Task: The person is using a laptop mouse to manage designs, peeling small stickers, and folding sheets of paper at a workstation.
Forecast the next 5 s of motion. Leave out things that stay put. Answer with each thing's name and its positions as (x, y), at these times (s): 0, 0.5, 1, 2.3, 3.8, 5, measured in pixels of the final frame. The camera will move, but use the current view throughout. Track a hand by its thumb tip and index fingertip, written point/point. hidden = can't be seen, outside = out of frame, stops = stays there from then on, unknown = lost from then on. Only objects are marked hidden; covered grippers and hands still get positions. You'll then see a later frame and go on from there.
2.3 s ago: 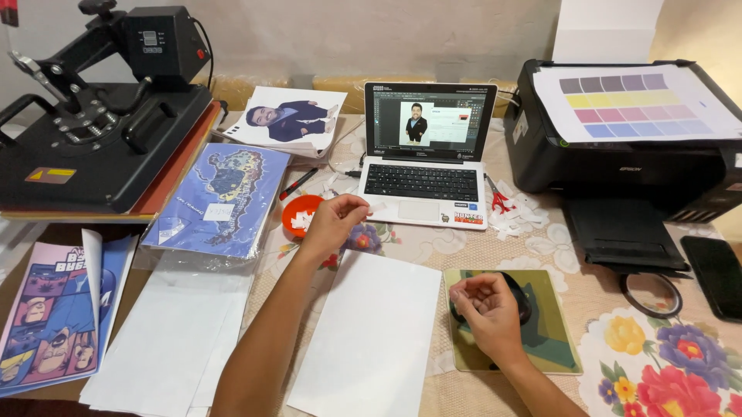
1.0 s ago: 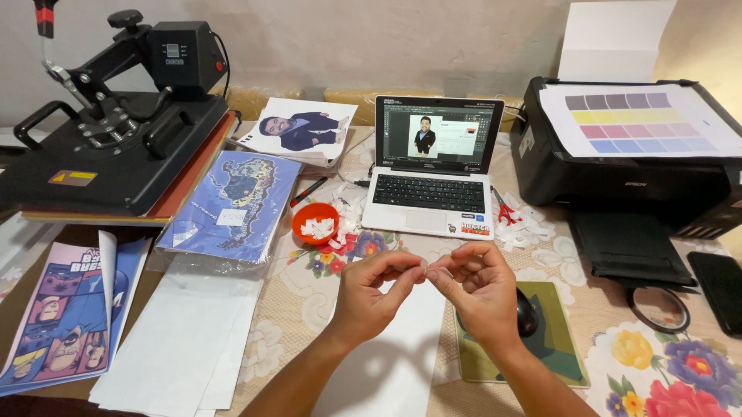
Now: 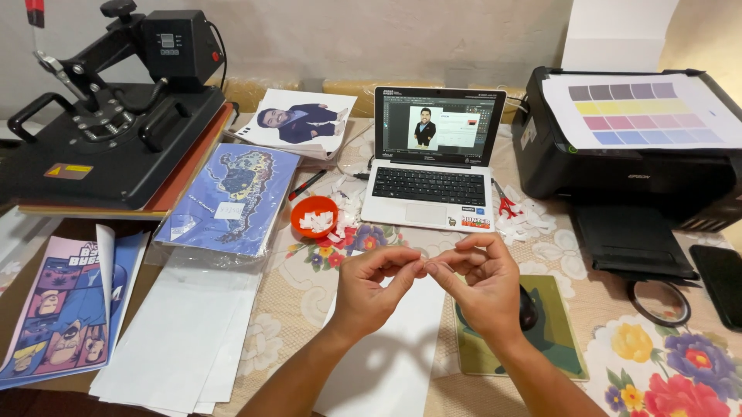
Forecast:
white paper sheet: (383, 350) (383, 350) (383, 350) (383, 350) (383, 350) (370, 335)
small white sticker piece: (423, 263) (422, 262) (423, 265) (425, 271) (427, 284) hidden
left hand: (420, 267)/(421, 255) (418, 267)/(418, 259) (420, 275)/(415, 261) (415, 274)/(416, 253) (421, 277)/(422, 285) (313, 208)/(311, 206)
right hand: (427, 268)/(458, 248) (430, 268)/(456, 253) (424, 269)/(448, 243) (436, 268)/(450, 245) (432, 283)/(440, 244) (408, 312)/(419, 263)

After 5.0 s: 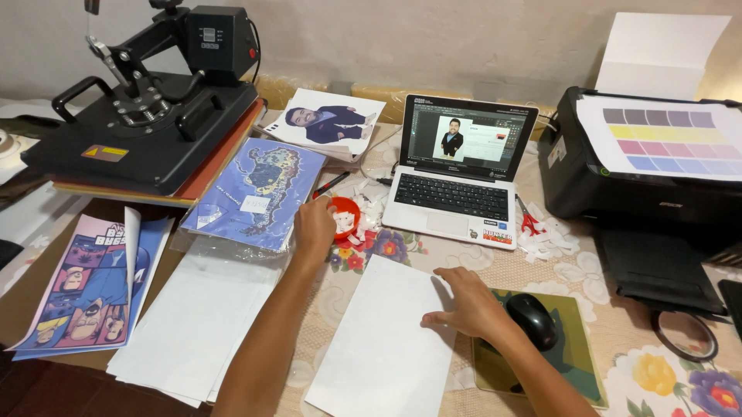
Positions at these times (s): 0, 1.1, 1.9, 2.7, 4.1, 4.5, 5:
white paper sheet: (388, 342) (412, 349) (404, 355) (404, 351) stops
left hand: (334, 209)/(333, 207) (414, 280)/(420, 255) (432, 299)/(441, 267) (440, 312)/(446, 291) (448, 291)/(446, 291) (447, 295)/(449, 294) (449, 291)/(460, 290)
right hand: (425, 321)/(438, 274) (437, 273)/(427, 256) (446, 257)/(444, 254) (450, 268)/(455, 279) (468, 296)/(456, 290) (466, 305)/(459, 295) (465, 308)/(464, 301)

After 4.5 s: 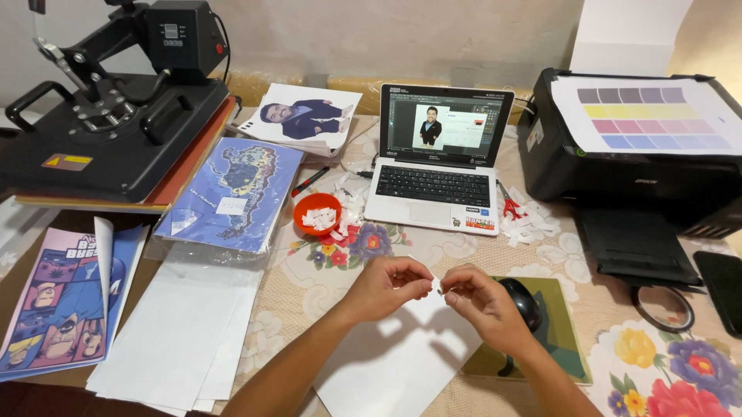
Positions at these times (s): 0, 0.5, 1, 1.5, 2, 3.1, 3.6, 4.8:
small white sticker piece: (436, 285) (439, 287) (440, 284) (447, 278) (450, 282) (463, 263) (469, 262) (483, 282)
small white sticker piece: hidden hidden hidden hidden hidden (447, 302) (450, 290) (465, 301)
left hand: (430, 286)/(432, 284) (431, 282)/(442, 280) (417, 275)/(415, 269) (324, 237)/(337, 228) (331, 229)/(336, 234) (444, 301)/(440, 299) (438, 288)/(444, 288) (448, 311)/(456, 306)
right hand: (449, 295)/(441, 286) (448, 297)/(447, 291) (448, 293)/(438, 286) (452, 287)/(445, 272) (458, 283)/(446, 273) (449, 306)/(465, 265) (460, 297)/(471, 263) (472, 302)/(488, 288)

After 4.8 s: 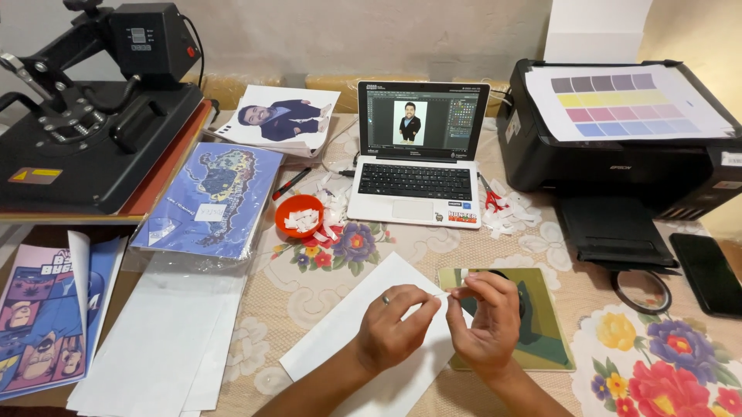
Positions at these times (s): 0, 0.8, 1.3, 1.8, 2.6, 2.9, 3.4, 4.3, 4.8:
small white sticker piece: (463, 276) (460, 273) (444, 269) (448, 267) (444, 284) (441, 282) hidden hidden hidden
small white sticker piece: (445, 295) (439, 295) (432, 289) (422, 279) (425, 282) (431, 291) (434, 292) (433, 286) (439, 288)
left hand: (428, 306)/(435, 301) (431, 298)/(429, 289) (429, 294)/(429, 287) (414, 275)/(416, 276) (416, 278)/(419, 280) (424, 283)/(423, 284) (429, 284)/(431, 285) (425, 281)/(427, 279) (434, 288)/(437, 285)
right hand: (453, 296)/(468, 281) (446, 301)/(463, 278) (442, 300)/(449, 269) (450, 288)/(454, 269) (444, 292)/(447, 274) (443, 292)/(452, 277) (437, 298)/(439, 288) (436, 304)/(436, 282) (439, 295)/(445, 283)

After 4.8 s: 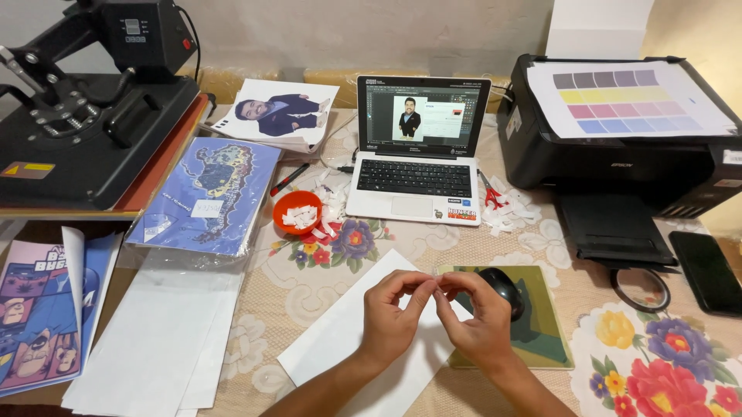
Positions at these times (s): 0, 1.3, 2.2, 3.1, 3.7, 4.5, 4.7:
left hand: (432, 284)/(435, 281) (433, 288)/(422, 276) (450, 297)/(439, 287) (428, 288)/(429, 291) (433, 293)/(434, 302) (442, 297)/(437, 301) (436, 296)/(439, 301)
right hand: (437, 292)/(443, 279) (445, 283)/(448, 267) (448, 285)/(464, 283) (429, 301)/(450, 267) (444, 285)/(458, 269) (444, 286)/(467, 281) (446, 285)/(466, 281)

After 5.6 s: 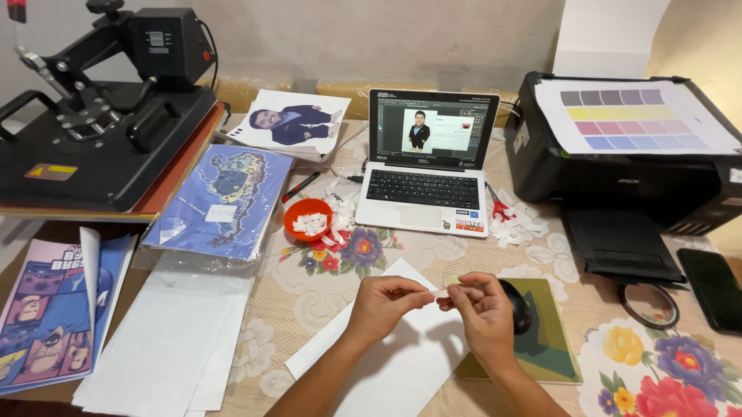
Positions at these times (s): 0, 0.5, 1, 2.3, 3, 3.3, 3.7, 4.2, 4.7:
left hand: (431, 297)/(430, 295) (318, 215)/(315, 208) (305, 217)/(303, 207) (330, 247)/(340, 240) (430, 290)/(432, 290) (425, 293)/(427, 293) (427, 298)/(434, 289) (428, 299)/(430, 284) (427, 301)/(426, 280)
right hand: (452, 290)/(461, 283) (428, 303)/(436, 290) (425, 308)/(429, 294) (424, 309)/(431, 292) (433, 296)/(432, 288) (431, 299)/(431, 292) (435, 296)/(436, 294) (451, 292)/(449, 290) (452, 292)/(446, 286)

